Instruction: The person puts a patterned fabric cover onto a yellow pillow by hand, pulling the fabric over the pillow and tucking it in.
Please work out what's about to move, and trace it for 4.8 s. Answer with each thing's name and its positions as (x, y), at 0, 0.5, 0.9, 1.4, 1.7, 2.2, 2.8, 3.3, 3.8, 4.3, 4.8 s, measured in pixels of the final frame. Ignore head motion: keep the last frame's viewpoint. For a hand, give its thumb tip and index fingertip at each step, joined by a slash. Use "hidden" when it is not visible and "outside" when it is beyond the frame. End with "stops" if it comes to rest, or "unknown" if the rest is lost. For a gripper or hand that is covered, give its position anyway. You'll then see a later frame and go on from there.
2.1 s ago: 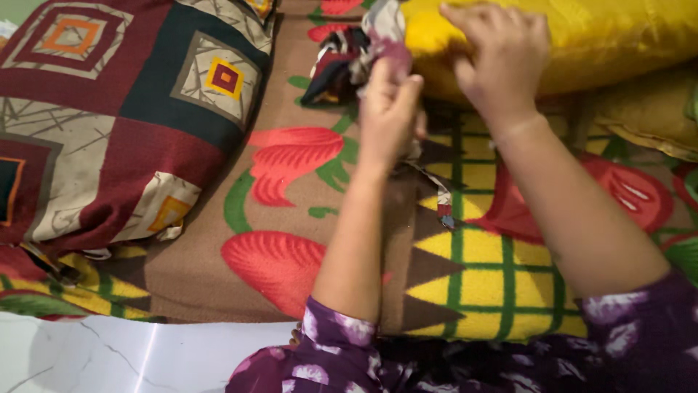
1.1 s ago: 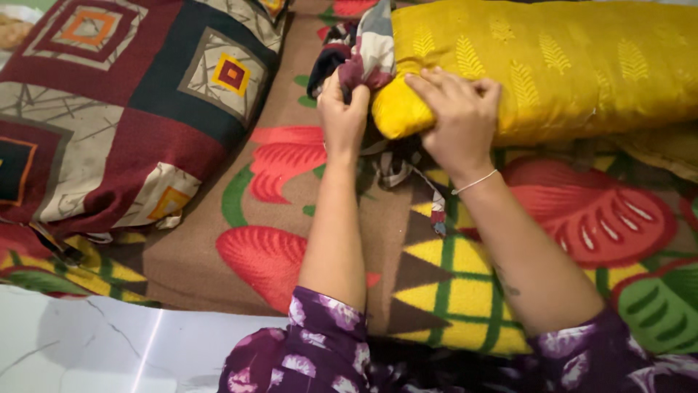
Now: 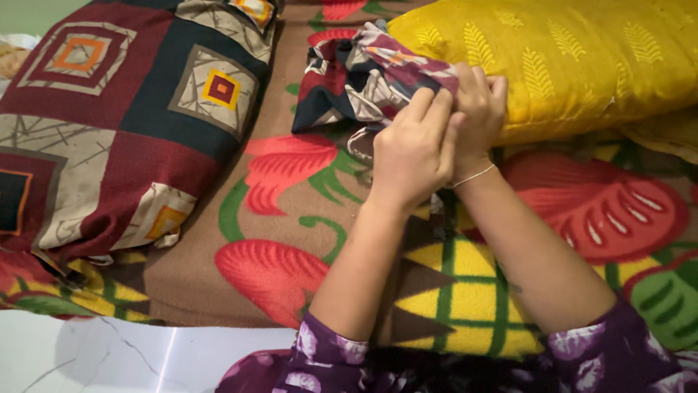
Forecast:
yellow pillow: (567, 60) (562, 78) (587, 78) (584, 79) (594, 75) (590, 74) (535, 75) (537, 76) (575, 81) (590, 85) (575, 86)
patterned fabric pillow cover: (365, 82) (341, 82) (359, 86) (375, 110) (379, 114) (370, 91) (355, 93) (381, 78) (374, 91) (378, 96) (364, 106)
left hand: (459, 116)/(451, 96) (394, 102)/(347, 80) (402, 119)/(390, 116) (485, 189)/(454, 157) (490, 217)/(467, 162) (404, 109)/(396, 106) (394, 103)/(348, 93) (410, 104)/(390, 71) (440, 144)/(440, 99) (464, 171)/(427, 111) (423, 170)/(440, 129)
right hand: (440, 86)/(453, 69) (424, 146)/(421, 128) (429, 156)/(433, 129) (441, 125)/(441, 112) (455, 105)/(450, 87) (432, 82)/(450, 72) (369, 51)/(383, 31) (443, 1)/outside (451, 45)/(449, 41) (531, 110)/(535, 97) (499, 180)/(510, 99)

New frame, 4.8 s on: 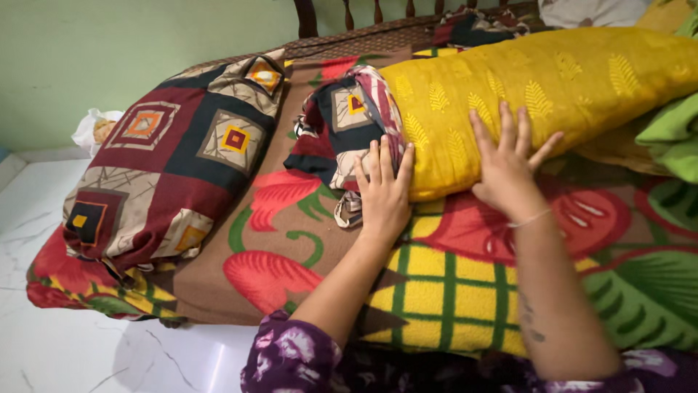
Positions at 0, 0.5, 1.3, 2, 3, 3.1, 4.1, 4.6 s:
yellow pillow: (518, 98) (503, 93) (437, 133) (457, 110) (456, 97) (447, 91) (433, 86) (440, 95)
patterned fabric pillow cover: (344, 131) (324, 131) (208, 201) (231, 175) (269, 126) (258, 128) (284, 121) (303, 136)
left hand: (400, 181)/(408, 144) (392, 166)/(394, 156) (258, 145)/(193, 109) (263, 87)/(242, 80) (417, 19)/(406, 21) (368, 64)/(347, 40) (324, 141)/(302, 135) (369, 136)/(348, 127)
right hand: (473, 186)/(468, 115) (478, 142)/(467, 131) (385, 83)/(354, 40) (371, 127)/(376, 34) (402, 65)/(416, 10) (394, 58)/(413, 5) (440, 153)/(430, 97) (458, 106)/(461, 100)

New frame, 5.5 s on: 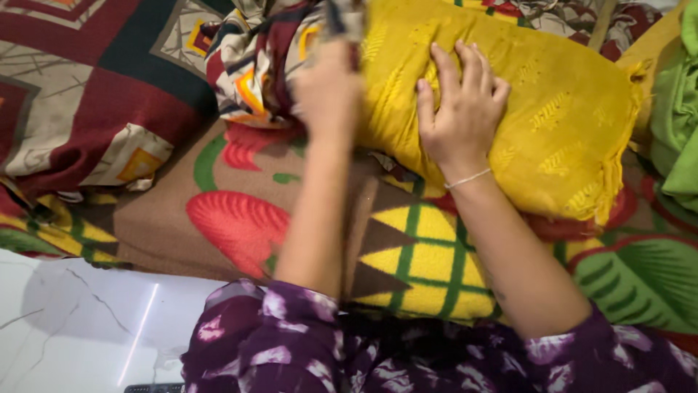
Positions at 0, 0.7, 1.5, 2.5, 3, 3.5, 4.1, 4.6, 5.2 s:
yellow pillow: (480, 109) (496, 101) (479, 93) (499, 107) (512, 104) (570, 90) (555, 80) (618, 129) (667, 73)
patterned fabric pillow cover: (278, 66) (289, 85) (306, 63) (302, 73) (317, 86) (392, 118) (367, 116) (348, 147) (355, 22)
left hand: (347, 62)/(345, 47) (402, 131)/(375, 93) (343, 110)/(332, 87) (356, 128)/(341, 100) (375, 165)/(364, 165) (523, 182)/(499, 169) (441, 150)/(451, 114) (389, 150)/(419, 113) outside
right hand: (425, 85)/(440, 49) outside/(460, 17) outside (405, 179)/(414, 130) (431, 174)/(425, 131) (499, 116)/(513, 84) (557, 138)/(587, 74) (642, 140)/(636, 115) outside

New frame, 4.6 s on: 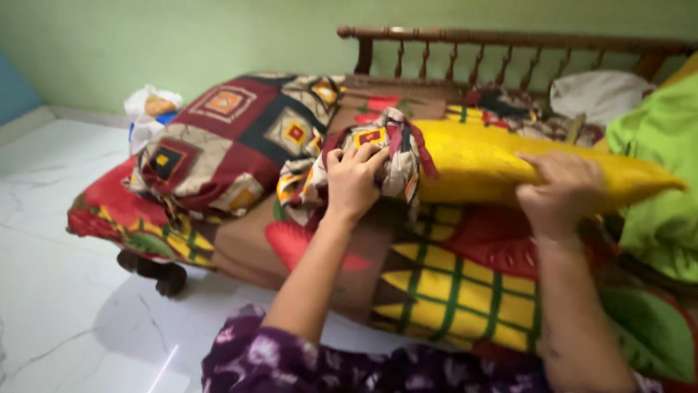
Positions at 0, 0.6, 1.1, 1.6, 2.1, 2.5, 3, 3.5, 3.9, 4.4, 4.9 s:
yellow pillow: (507, 166) (533, 139) (525, 151) (510, 157) (508, 148) (517, 143) (528, 140) (541, 146) (523, 141) (513, 135) (514, 129)
patterned fabric pillow cover: (349, 166) (359, 104) (379, 100) (386, 102) (389, 106) (394, 118) (390, 128) (407, 124) (399, 122) (382, 116) (380, 114)
left hand: (374, 172)/(390, 149) (468, 63)/(444, 53) (503, 100)/(499, 68) (390, 142)/(373, 138) (401, 139)/(396, 141) (452, 145)/(447, 141) (442, 125)/(424, 122) (469, 121)/(467, 116) (437, 155)/(427, 146) (418, 131)/(410, 129) (416, 145)/(389, 137)
right hand: (533, 179)/(526, 163) (564, 83)/(559, 71) (504, 108)/(546, 86) (504, 128)/(522, 106) (446, 186)/(472, 146) (472, 155)/(487, 117) (480, 133)/(491, 119) (486, 131)/(492, 119) (485, 136)/(486, 123) (440, 197)/(455, 137) (464, 137)/(469, 112)

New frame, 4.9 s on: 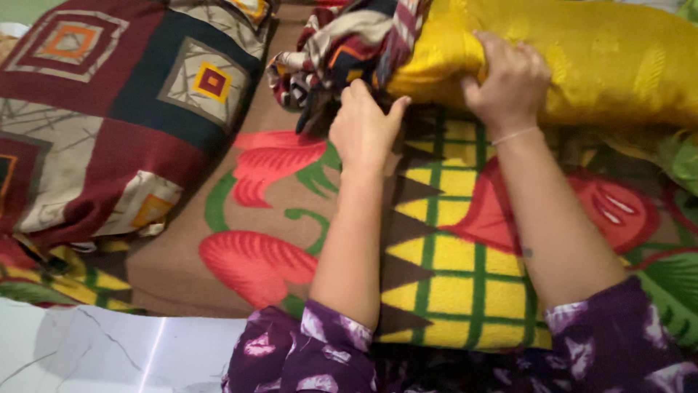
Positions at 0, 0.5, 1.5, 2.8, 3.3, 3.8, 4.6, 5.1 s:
yellow pillow: (551, 60) (544, 58) (556, 67) (541, 71) (540, 70) (541, 73) (553, 70) (566, 70)
patterned fabric pillow cover: (344, 55) (344, 48) (360, 58) (361, 80) (365, 83) (372, 86) (378, 81) (377, 79)
left hand: (405, 99)/(362, 91) (404, 81)/(395, 85) (428, 91)/(392, 82) (310, 90)/(294, 118) (366, 82)/(335, 91) (358, 69)/(349, 68) (363, 66)/(353, 62) (354, 70)/(345, 73)
right hand: (472, 75)/(481, 36) (471, 74)/(482, 35) (458, 87)/(467, 49) (411, 111)/(410, 78) (444, 95)/(435, 90) (432, 87)/(464, 89) (428, 103)/(444, 96) (436, 104)/(433, 83)

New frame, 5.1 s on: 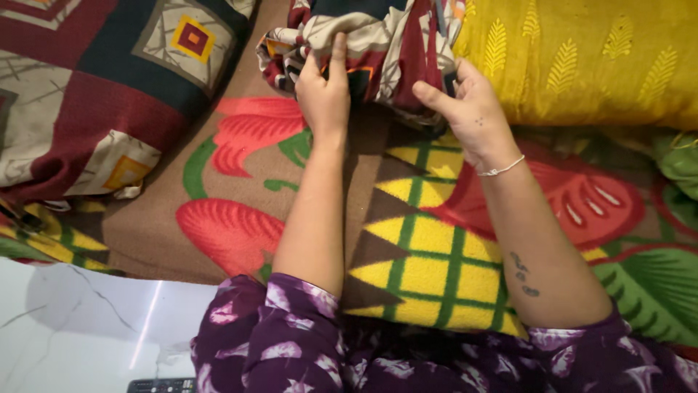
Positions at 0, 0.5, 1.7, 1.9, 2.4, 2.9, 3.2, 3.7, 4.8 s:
yellow pillow: (567, 57) (572, 61) (585, 92) (596, 92) (608, 79) (586, 76) (589, 80) (595, 83) (604, 73)
patterned fabric pillow cover: (365, 52) (373, 46) (386, 59) (387, 50) (395, 51) (373, 58) (369, 53) (385, 52) (381, 46)
left hand: (342, 41)/(336, 43) (315, 22)/(311, 32) (342, 84)/(338, 108) (351, 81)/(352, 99) (450, 82)/(434, 104) (395, 12)/(383, 18) outside (446, 48)/(435, 37) (452, 51)/(435, 11)
right hand: (423, 85)/(423, 62) (435, 98)/(454, 95) (452, 116)/(465, 114) (457, 108)/(469, 108) (471, 93)/(487, 97) (451, 102)/(465, 107) (457, 96)/(475, 96) (456, 103)/(476, 112) (457, 98)/(475, 101)

